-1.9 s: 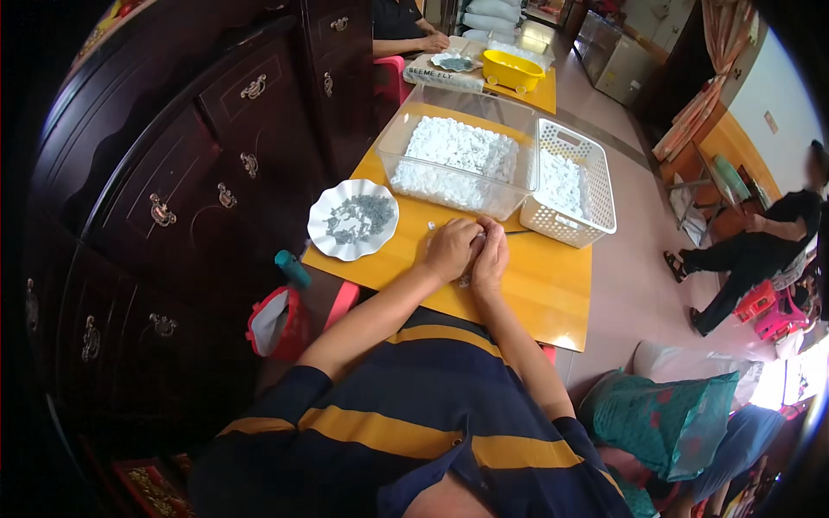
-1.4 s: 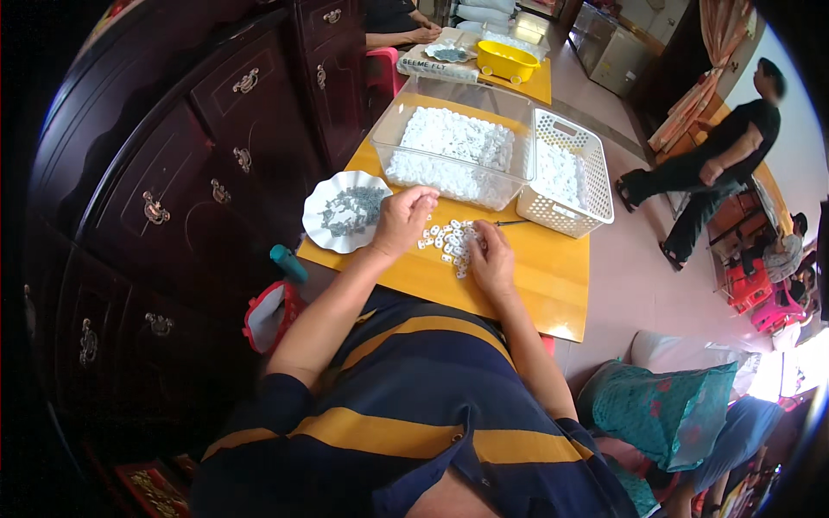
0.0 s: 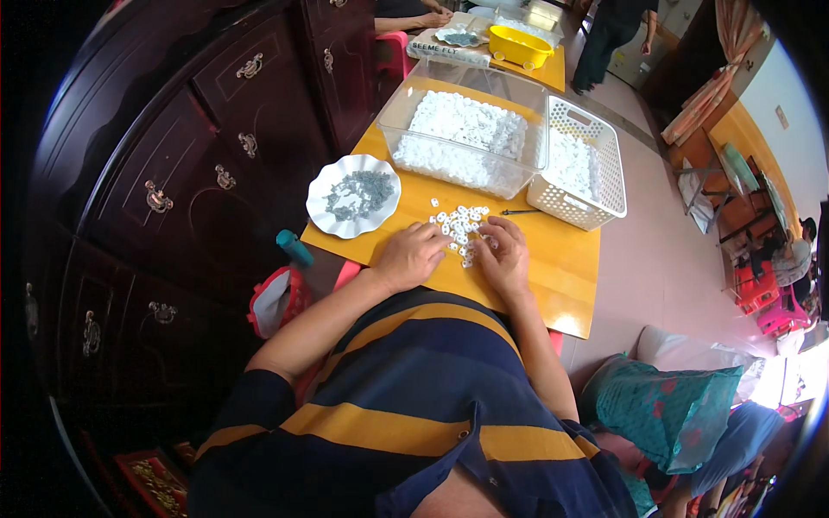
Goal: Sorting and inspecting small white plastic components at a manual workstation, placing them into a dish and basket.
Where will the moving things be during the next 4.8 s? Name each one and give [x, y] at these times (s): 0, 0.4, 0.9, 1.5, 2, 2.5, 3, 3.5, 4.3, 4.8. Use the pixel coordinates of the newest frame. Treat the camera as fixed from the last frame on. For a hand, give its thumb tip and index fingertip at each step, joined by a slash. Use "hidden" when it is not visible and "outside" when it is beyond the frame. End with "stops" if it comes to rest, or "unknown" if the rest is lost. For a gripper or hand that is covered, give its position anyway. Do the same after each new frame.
left hand: [442, 252]/[449, 242] [448, 140]/[457, 125] [480, 229]/[491, 218] [452, 277]/[462, 266] [438, 261]/[444, 252] [357, 204]/[360, 186] [373, 209]/[377, 189] [375, 199]/[377, 193] [371, 187]/[372, 184] [467, 219]/[466, 218]
right hand: [480, 239]/[485, 229] [507, 230]/[506, 224] [501, 242]/[501, 227] [518, 251]/[519, 240] [467, 253]/[464, 234] [464, 252]/[460, 240] [461, 251]/[459, 240] [494, 243]/[493, 237] [521, 240]/[517, 238] [517, 241]/[514, 239]

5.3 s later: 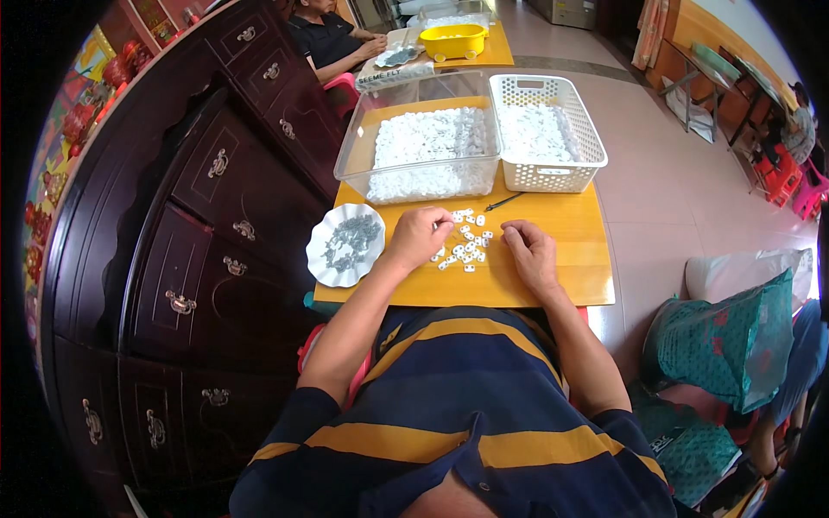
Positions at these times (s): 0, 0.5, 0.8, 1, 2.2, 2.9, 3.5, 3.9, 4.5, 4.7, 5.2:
small white plastic base piece: hidden hidden hidden hidden [489, 231] [470, 253] stops
left hand: [450, 224]/[450, 222] [428, 244]/[427, 245] [433, 248]/[435, 248] [436, 247]/[438, 246] [439, 248]/[442, 247] [460, 254]/[461, 253] [459, 258]/[455, 257] [455, 246]/[461, 248] stops
right hand: [509, 231]/[507, 230] [501, 239]/[501, 233] [486, 244]/[482, 237] [479, 247]/[476, 239] [496, 229]/[498, 228] [474, 248]/[470, 257] stops

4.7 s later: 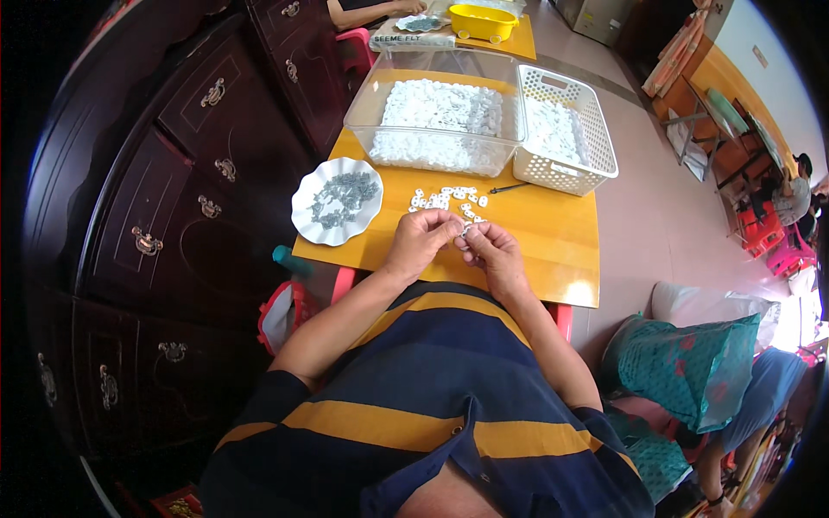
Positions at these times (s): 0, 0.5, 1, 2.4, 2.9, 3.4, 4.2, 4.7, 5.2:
small white plastic base piece: [466, 229] [466, 228] [465, 228] [518, 205] [499, 210] [500, 212] [500, 214] [481, 222] [478, 224]
small white two-hole plastic cover: hidden hidden hidden hidden [474, 200] [469, 214] [467, 209] [470, 215] [471, 218]
left hand: [458, 225]/[463, 227] [458, 226]/[463, 227] [461, 228]/[459, 229] [481, 200]/[478, 197] [472, 203]/[475, 197] [468, 220]/[475, 208] stops
right hand: [471, 230]/[467, 236] [471, 230]/[465, 235] [468, 234]/[466, 234] [522, 205]/[516, 204] [505, 210]/[498, 209] [505, 211]/[498, 211] [503, 213]/[497, 213] [488, 221]/[481, 220] [485, 223]/[477, 224]

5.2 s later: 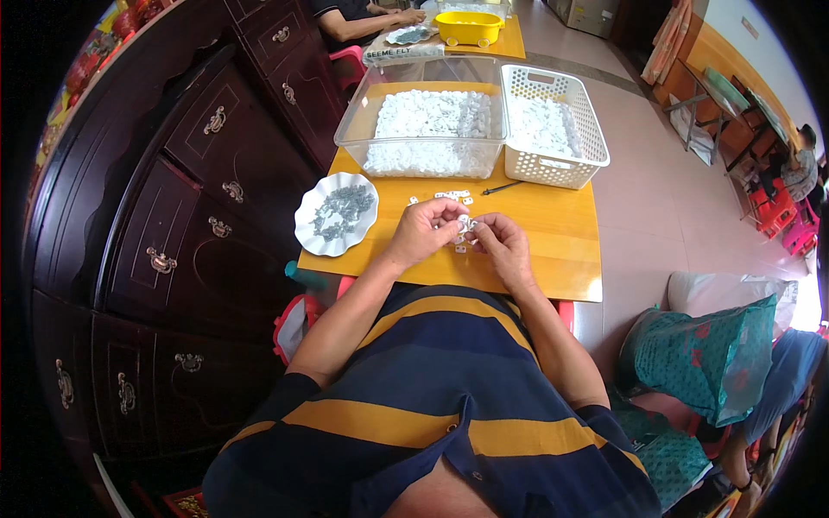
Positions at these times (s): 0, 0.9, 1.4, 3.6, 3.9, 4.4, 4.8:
small white plastic base piece: [471, 225] [470, 225] [467, 227] [518, 223] stops
small white two-hole plastic cover: [464, 220] [466, 222] [467, 227] [518, 223] stops
left hand: [461, 222]/[467, 211] [462, 226]/[467, 216] [464, 231]/[471, 220] [425, 227]/[426, 224] [434, 233]/[432, 228] [442, 231]/[438, 232] [453, 239]/[452, 231]
right hand: [477, 224]/[471, 225] [478, 225]/[472, 227] [473, 228]/[466, 232] [525, 217]/[530, 214] [498, 225]/[503, 221] [484, 236]/[487, 231] [483, 235]/[487, 233]

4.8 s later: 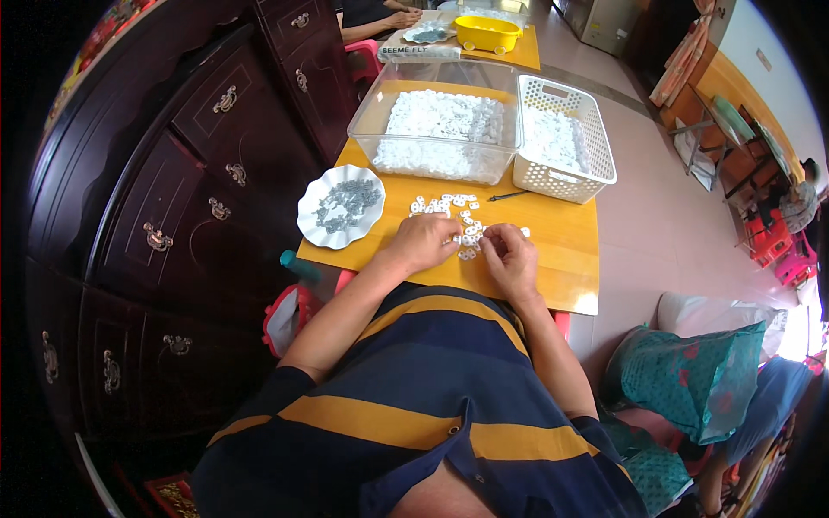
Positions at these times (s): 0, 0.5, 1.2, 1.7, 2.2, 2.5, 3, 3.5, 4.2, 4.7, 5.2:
small white plastic base piece: hidden [464, 256] [464, 256] [462, 255] [457, 257] [468, 248] [489, 229] [485, 228] [478, 229] stops
left hand: [456, 243]/[456, 234] [461, 245]/[456, 238] [449, 228]/[445, 231] [444, 223]/[440, 225] [455, 225]/[449, 226] [452, 218]/[448, 219] [458, 218]/[461, 215] [472, 223]/[474, 224] [475, 220]/[477, 226] [469, 223]/[470, 227] [472, 227]/[470, 229]
right hand: [487, 241]/[491, 239] [483, 245]/[487, 241] [484, 247]/[488, 243] [470, 258]/[476, 254] [463, 260]/[471, 256] [458, 262]/[464, 258] [492, 228]/[488, 234] [491, 229]/[487, 229] [483, 231]/[480, 236] stops

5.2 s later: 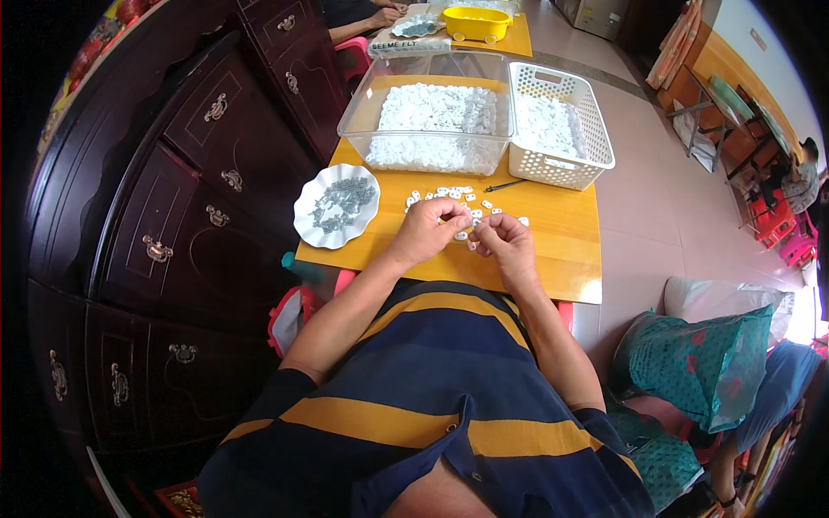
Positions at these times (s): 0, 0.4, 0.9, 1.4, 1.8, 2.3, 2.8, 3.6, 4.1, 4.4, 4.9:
small white plastic base piece: [475, 223] [474, 221] [509, 207] [499, 213] [484, 216] [477, 215] [476, 216] [475, 222] [468, 230] [468, 230] [472, 221]
small white two-hole plastic cover: [461, 236] [461, 236] [462, 234] [464, 210] [457, 204] [461, 208] [462, 215] [466, 221] [466, 229] [468, 230] [473, 221]
left hand: [469, 220]/[467, 221] [468, 220]/[467, 221] [463, 236]/[454, 235] [461, 226]/[459, 224] [453, 205]/[459, 200] [455, 209]/[465, 200] [455, 215]/[464, 208] [461, 220]/[469, 215] [463, 227]/[469, 223] [462, 227]/[465, 220] [475, 231]/[476, 208]
right hand: [479, 225]/[477, 227] [477, 225]/[476, 229] [512, 208]/[508, 210] [503, 213]/[499, 215] [490, 218]/[487, 220] [483, 219]/[480, 221] [481, 223]/[478, 224] [479, 226]/[476, 229] [473, 234]/[470, 234] [473, 230]/[468, 235] [482, 219]/[474, 219]

